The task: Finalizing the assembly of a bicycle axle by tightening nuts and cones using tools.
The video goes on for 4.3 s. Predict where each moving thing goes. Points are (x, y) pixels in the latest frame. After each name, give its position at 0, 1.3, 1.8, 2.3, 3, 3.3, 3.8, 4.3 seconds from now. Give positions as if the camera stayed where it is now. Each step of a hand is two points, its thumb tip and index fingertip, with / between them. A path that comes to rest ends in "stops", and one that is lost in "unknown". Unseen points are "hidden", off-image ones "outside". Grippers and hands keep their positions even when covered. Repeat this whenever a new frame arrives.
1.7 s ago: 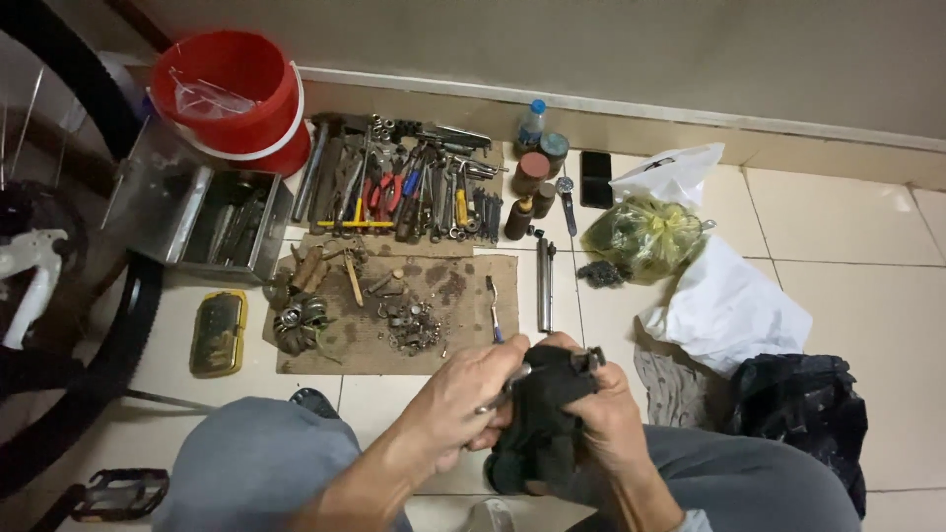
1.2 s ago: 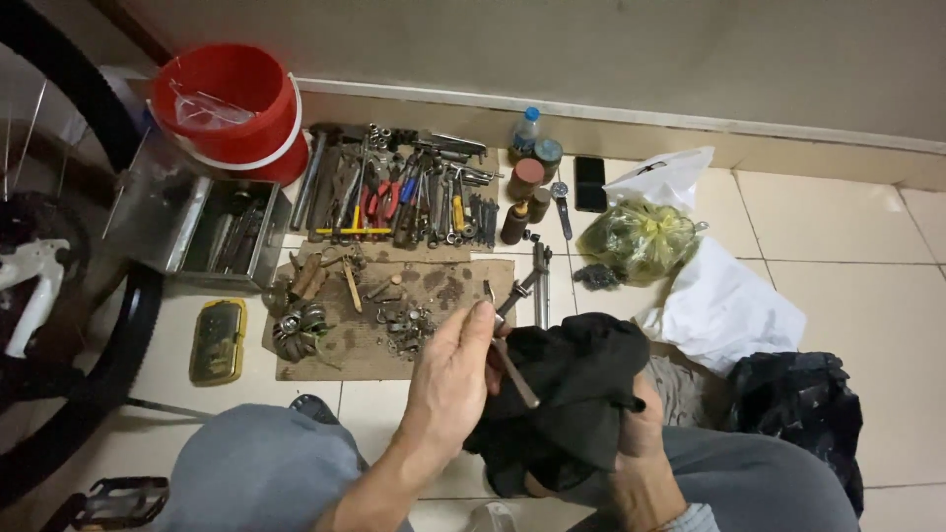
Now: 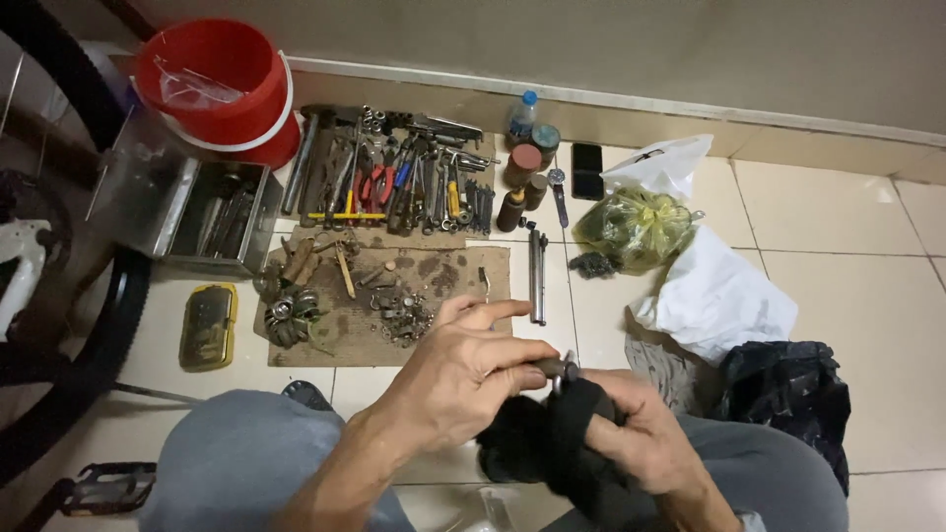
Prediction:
black cleaning rag: (562, 448) (602, 463) (598, 468) (534, 461) (560, 449) (561, 471) (556, 466) (560, 450)
small metal tool with sliding handle: (559, 369) (534, 371) (552, 402) (551, 370) (525, 366) (529, 360) (524, 361) (541, 334)
left hand: (540, 375)/(554, 359) (525, 389)/(529, 383) (559, 367)/(561, 404) (557, 337)/(533, 374) (526, 312)/(530, 332) (519, 309)/(523, 320) (517, 312)/(512, 329) (545, 380)/(559, 385)
right hand: (565, 407)/(584, 433) (594, 436)/(565, 400) (594, 439)/(561, 431) (559, 415)/(583, 425) (571, 388)/(558, 373) (529, 427)/(523, 397) (535, 407)/(539, 422) (550, 387)/(538, 387)

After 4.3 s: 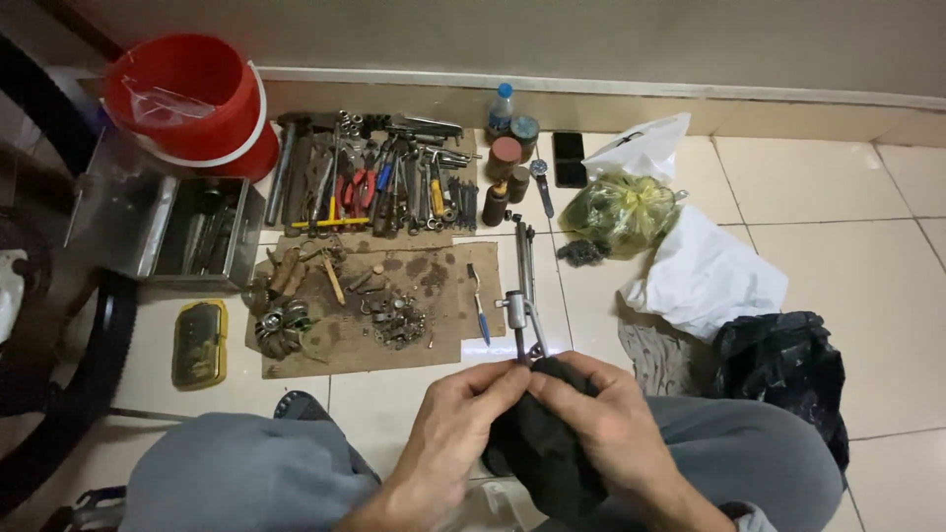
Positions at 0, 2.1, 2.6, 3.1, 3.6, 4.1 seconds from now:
small metal tool with sliding handle: (520, 325) (435, 230) (448, 211) (439, 199) (439, 206) (432, 206)
dark oil bottle with yellow nozzle: (495, 204) (495, 204) (495, 204) (495, 204) (498, 202) (503, 236)
left hand: (526, 371)/(542, 375) (431, 242)/(416, 247) (441, 225)/(439, 231) (435, 207)/(432, 219) (434, 214)/(429, 225) (428, 215)/(428, 225)

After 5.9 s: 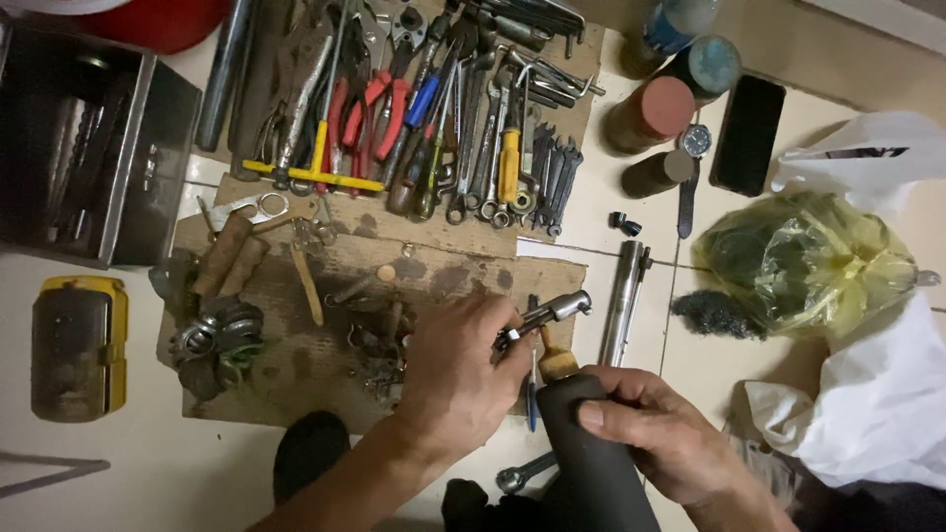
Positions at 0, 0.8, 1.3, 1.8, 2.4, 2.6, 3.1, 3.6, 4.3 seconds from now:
small metal tool with sliding handle: (545, 315) (540, 313) (529, 309) (531, 308) (533, 314) (535, 320) (535, 323) (540, 325) (567, 341)
dark oil bottle with yellow nozzle: (587, 443) (590, 437) (647, 349) (696, 276) stops
left hand: (535, 335)/(514, 336) (534, 328)/(512, 335) (518, 334)/(512, 346) (520, 339)/(508, 352) (524, 345)/(515, 355) (527, 347)/(516, 358) (525, 349)/(515, 358) (529, 347)/(528, 351) (549, 361)/(552, 366)
right hand: (585, 414)/(552, 405) (588, 406)/(563, 408) (653, 374)/(660, 324) (692, 280)/(716, 266) (641, 353)/(665, 331) (567, 409)/(570, 387) (561, 391)/(567, 378) (573, 390)/(567, 385) (547, 388)/(536, 361)

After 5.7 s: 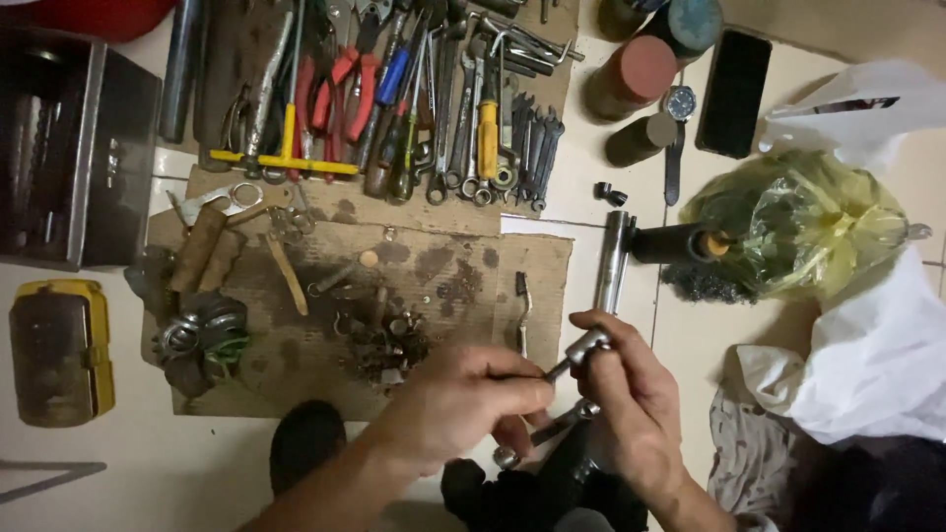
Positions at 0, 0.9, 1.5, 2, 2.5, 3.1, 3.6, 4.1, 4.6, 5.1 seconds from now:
small metal tool with sliding handle: (573, 358) (597, 342) (568, 344) (555, 368) (589, 253) (584, 259) stops
left hand: (549, 389)/(548, 407) (567, 389)/(578, 397) (560, 389)/(562, 382) (541, 404)/(535, 390) (538, 418)/(533, 420) (485, 392)/(497, 406) (458, 374)/(490, 404) (440, 410)/(446, 423) (334, 408)/(349, 419) outside
right hand: (599, 350)/(575, 321) (592, 331)/(561, 308) (563, 329)/(535, 330) (551, 350)/(532, 346) (575, 244)/(595, 266) (625, 391)/(641, 377) (604, 440)/(626, 409) (478, 488)/(478, 452) (612, 480)/(614, 466) unknown

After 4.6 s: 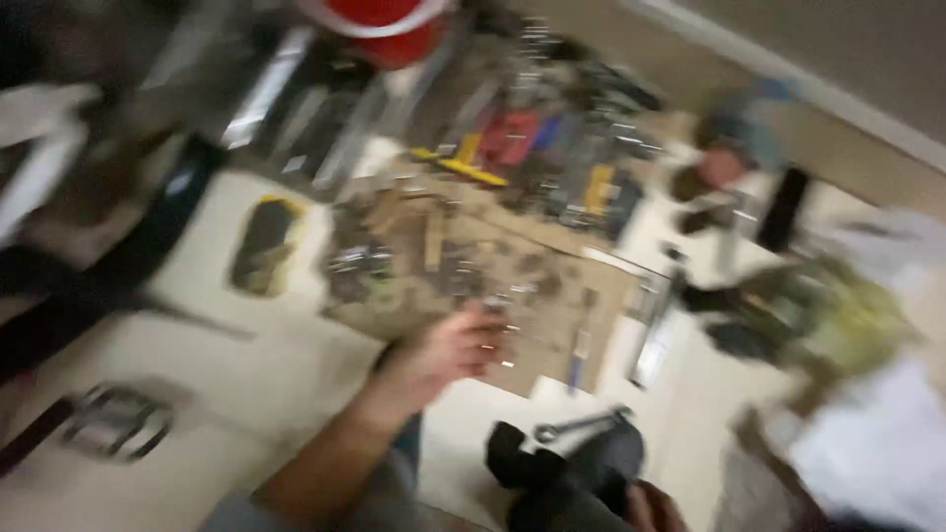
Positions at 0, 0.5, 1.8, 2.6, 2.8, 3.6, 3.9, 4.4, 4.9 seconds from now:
left hand: (483, 315)/(489, 326) (415, 343)/(470, 361) outside outside outside outside outside outside outside

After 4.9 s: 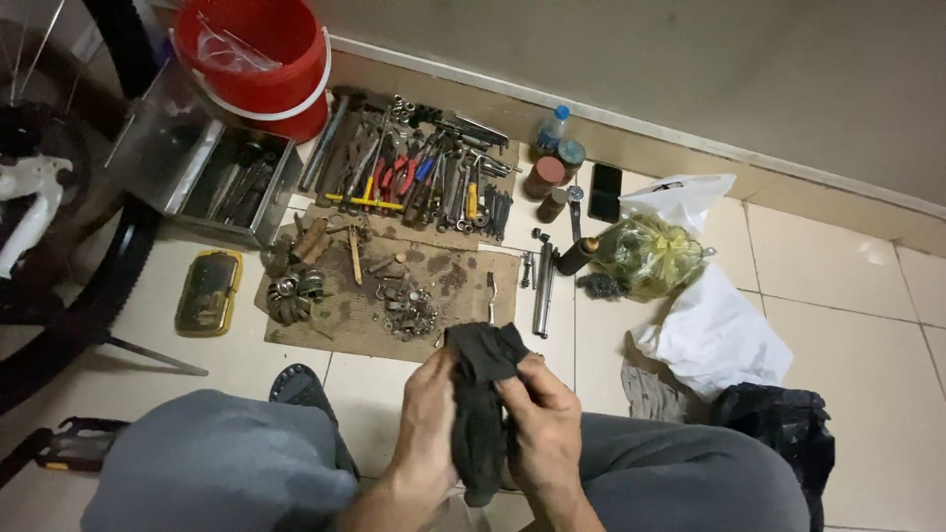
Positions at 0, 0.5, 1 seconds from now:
black cleaning rag: (480, 399) (514, 380) (492, 402)
left hand: (465, 342)/(486, 353) (503, 375)/(510, 391) (483, 369)/(506, 395)
right hand: (502, 377)/(499, 382) (537, 353)/(522, 344) (503, 382)/(504, 348)

